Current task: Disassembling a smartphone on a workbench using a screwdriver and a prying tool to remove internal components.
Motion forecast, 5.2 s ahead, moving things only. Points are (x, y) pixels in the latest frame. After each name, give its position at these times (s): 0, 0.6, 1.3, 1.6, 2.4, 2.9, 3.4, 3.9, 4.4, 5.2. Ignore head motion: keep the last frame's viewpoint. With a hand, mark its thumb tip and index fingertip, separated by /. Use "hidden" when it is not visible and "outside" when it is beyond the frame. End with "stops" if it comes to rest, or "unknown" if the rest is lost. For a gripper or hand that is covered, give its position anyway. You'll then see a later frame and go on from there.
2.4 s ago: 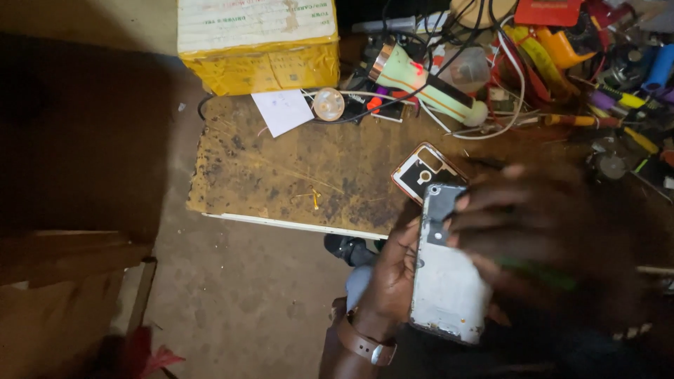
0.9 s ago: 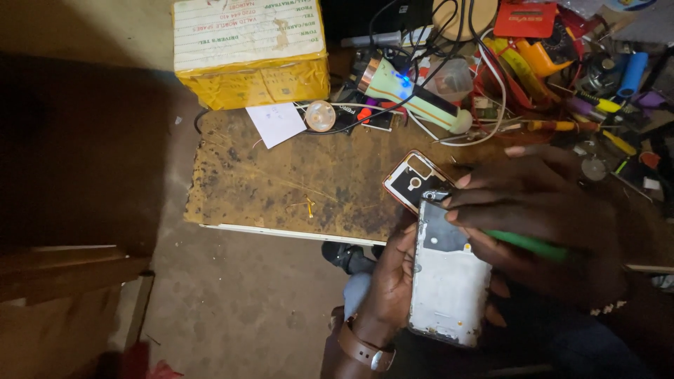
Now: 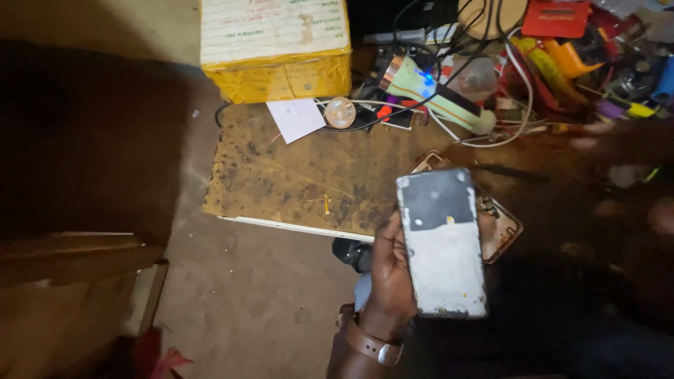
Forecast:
smartphone chassis with battery: (442, 243) (448, 223) (428, 233) (426, 239) (454, 223) (419, 246) (438, 231) (467, 208) (445, 224) (462, 213)
green-handled screwdriver: (510, 256) (495, 262) (464, 296) (465, 304) (497, 278) (450, 312) (479, 288) (524, 251) (490, 276) (515, 256)
left hand: (397, 219)/(423, 208) (404, 217)/(399, 183) (391, 216)/(401, 222) (386, 214)/(399, 231) (424, 224)/(419, 188) (378, 217)/(395, 245) (405, 214)/(415, 235) (445, 227)/(433, 193) (415, 217)/(433, 212) (438, 218)/(443, 219)
right hand: (491, 236)/(475, 219) (459, 254)/(484, 259) (439, 274)/(438, 243) (442, 278)/(450, 274) (467, 259)/(484, 258) (434, 290)/(425, 218) (451, 266)/(468, 271) (484, 237)/(509, 248) (467, 261)/(471, 248) (477, 242)/(474, 235)

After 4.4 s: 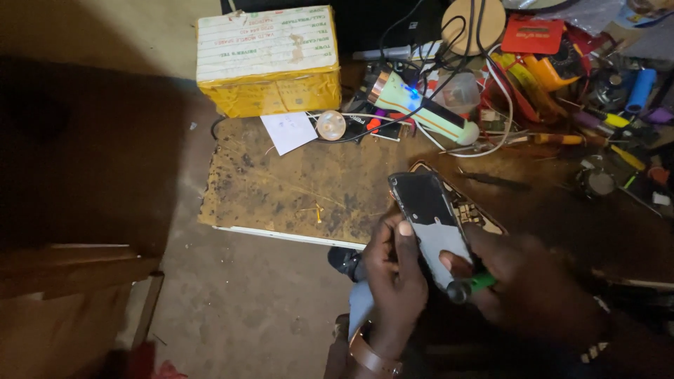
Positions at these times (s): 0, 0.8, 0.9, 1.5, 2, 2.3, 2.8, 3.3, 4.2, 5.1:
smartphone chassis with battery: (433, 232) (447, 221) (452, 214) (431, 226) (426, 230) (447, 216) (444, 216) (434, 224) (442, 217) (408, 264)
green-handled screwdriver: (477, 283) (498, 263) (505, 255) (471, 275) (466, 280) (488, 259) (478, 263) (472, 276) (480, 272) (488, 287)
left hand: (402, 226)/(420, 220) (424, 227)/(430, 227) (433, 231)/(435, 206) (404, 230)/(420, 216) (398, 221)/(412, 242) (421, 225)/(429, 206) (414, 229)/(422, 215) (407, 223)/(417, 236) (416, 232)/(424, 228) (363, 218)/(400, 180)
right hand: (455, 268)/(459, 255) (462, 249)/(460, 243) (467, 239)/(481, 249) (445, 262)/(451, 255) (441, 257)/(443, 255) (454, 242)/(452, 229) (451, 248)/(443, 226) (448, 256)/(452, 255) (453, 257)/(459, 257) (601, 281)/(555, 254)

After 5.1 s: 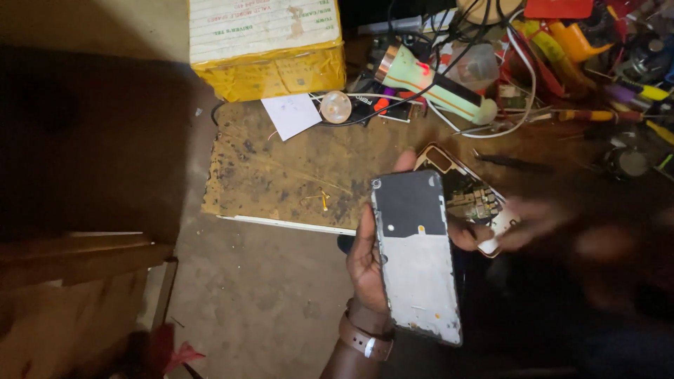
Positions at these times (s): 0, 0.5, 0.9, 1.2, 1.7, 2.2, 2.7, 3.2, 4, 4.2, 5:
smartphone chassis with battery: (415, 256) (449, 265) (448, 271) (449, 270) (447, 265) (437, 254) (442, 255) (449, 276) (451, 270) (447, 269) (457, 278)
green-handled screwdriver: (501, 280) (508, 292) (502, 324) (502, 325) (523, 314) (618, 209) (595, 268) (506, 322) (500, 303) (491, 318) (524, 287)
left hand: (366, 208)/(405, 166) (404, 242)/(415, 215) (404, 223)/(440, 200) (405, 223)/(442, 215) (404, 222)/(440, 202) (397, 208)/(441, 190) (384, 213)/(431, 198) (384, 215)/(452, 192) (386, 210)/(455, 192) (383, 208)/(439, 177) (419, 229)/(452, 225)
right hand: (627, 271)/(575, 241) (474, 303)/(448, 276) (481, 335)/(438, 302) (466, 330)/(435, 300) (473, 307)/(450, 281) (558, 207)/(534, 189) (530, 271)/(513, 250) (438, 306)/(446, 307) (441, 283)/(439, 280) (434, 302)/(437, 295) (461, 264)/(453, 255)

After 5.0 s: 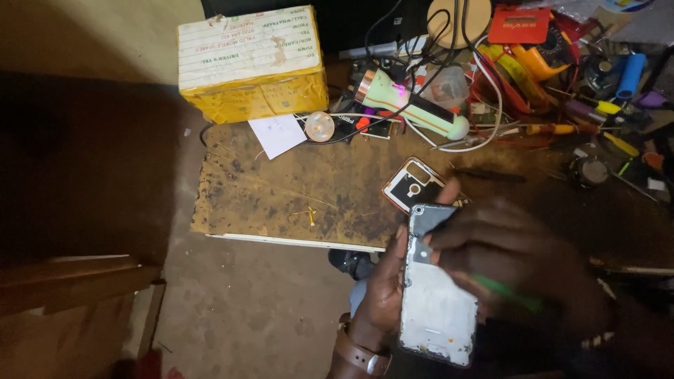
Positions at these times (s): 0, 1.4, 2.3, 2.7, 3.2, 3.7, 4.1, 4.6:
smartphone chassis with battery: (440, 284) (444, 289) (448, 288) (452, 279) (450, 284) (451, 288) (454, 288) (457, 285)
green-handled screwdriver: (497, 288) (510, 267) (520, 251) (566, 237) (488, 237) (487, 240) (487, 239) (494, 228)
left hand: (402, 239)/(433, 233) (407, 234)/(438, 208) (409, 237)/(487, 257) (443, 276)/(428, 231) (427, 241)/(478, 282) (437, 269)/(445, 239) (431, 242)/(469, 267) (447, 282)/(439, 241)
right hand: (439, 270)/(432, 262) (481, 276)/(445, 258) (452, 248)/(454, 241) (543, 184)/(491, 161) (446, 239)/(442, 221) (450, 236)/(442, 221) (457, 231)/(443, 226) (457, 229)/(441, 222)

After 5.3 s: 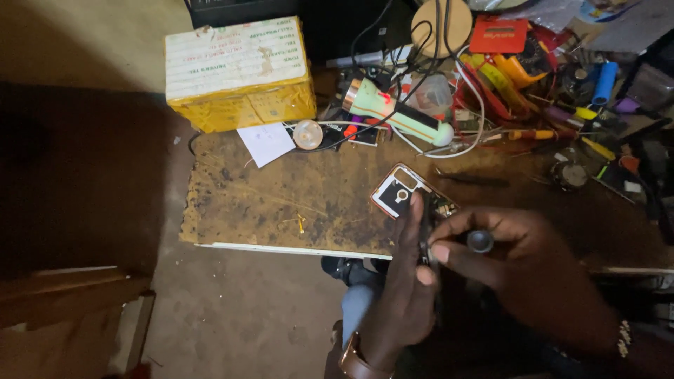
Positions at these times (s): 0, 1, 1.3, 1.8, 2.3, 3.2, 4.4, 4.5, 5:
smartphone chassis with battery: (430, 263) (426, 261) (429, 261) (432, 261) (432, 266) (387, 241) (383, 208) stops
green-handled screwdriver: (479, 241) (475, 249) (479, 252) (481, 258) (479, 255) hidden (478, 228) stops
left hand: (425, 272)/(415, 204) (416, 274)/(416, 205) (420, 278)/(422, 208) (420, 277)/(425, 207) (406, 269)/(413, 201) (353, 230)/(335, 173) (384, 241)/(383, 208) stops
right hand: (434, 252)/(431, 256) (429, 260)/(433, 260) (433, 264)/(440, 263) (435, 262)/(444, 263) (438, 261)/(444, 257) (530, 148)/(515, 119) (433, 239)/(420, 244) (434, 239)/(418, 239) (434, 236)/(425, 242)

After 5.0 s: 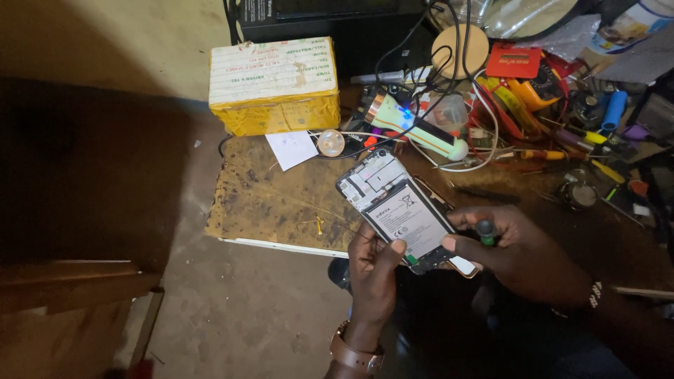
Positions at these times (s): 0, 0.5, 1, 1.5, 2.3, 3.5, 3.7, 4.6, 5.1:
smartphone chassis with battery: (397, 211) (399, 209) (397, 210) (397, 209) (399, 210) (396, 209) (409, 210) (433, 283) (431, 287)
green-handled screwdriver: (485, 234) (486, 232) (487, 234) (486, 233) (484, 232) (484, 234) (473, 270) (517, 280) (493, 314)
left hand: (400, 241)/(396, 210) (399, 238)/(396, 209) (399, 236)/(396, 208) (399, 235)/(397, 204) (399, 231)/(402, 211) (369, 228)/(382, 197) (365, 239)/(328, 186) (394, 242)/(416, 209) (393, 241)/(444, 212)
right hand: (444, 241)/(435, 247) (444, 240)/(431, 242) (443, 243)/(432, 247) (444, 241)/(435, 244) (442, 242)/(433, 245) (446, 242)/(437, 240) (460, 256)/(446, 227) (480, 286)/(464, 246) (458, 305)/(427, 280)

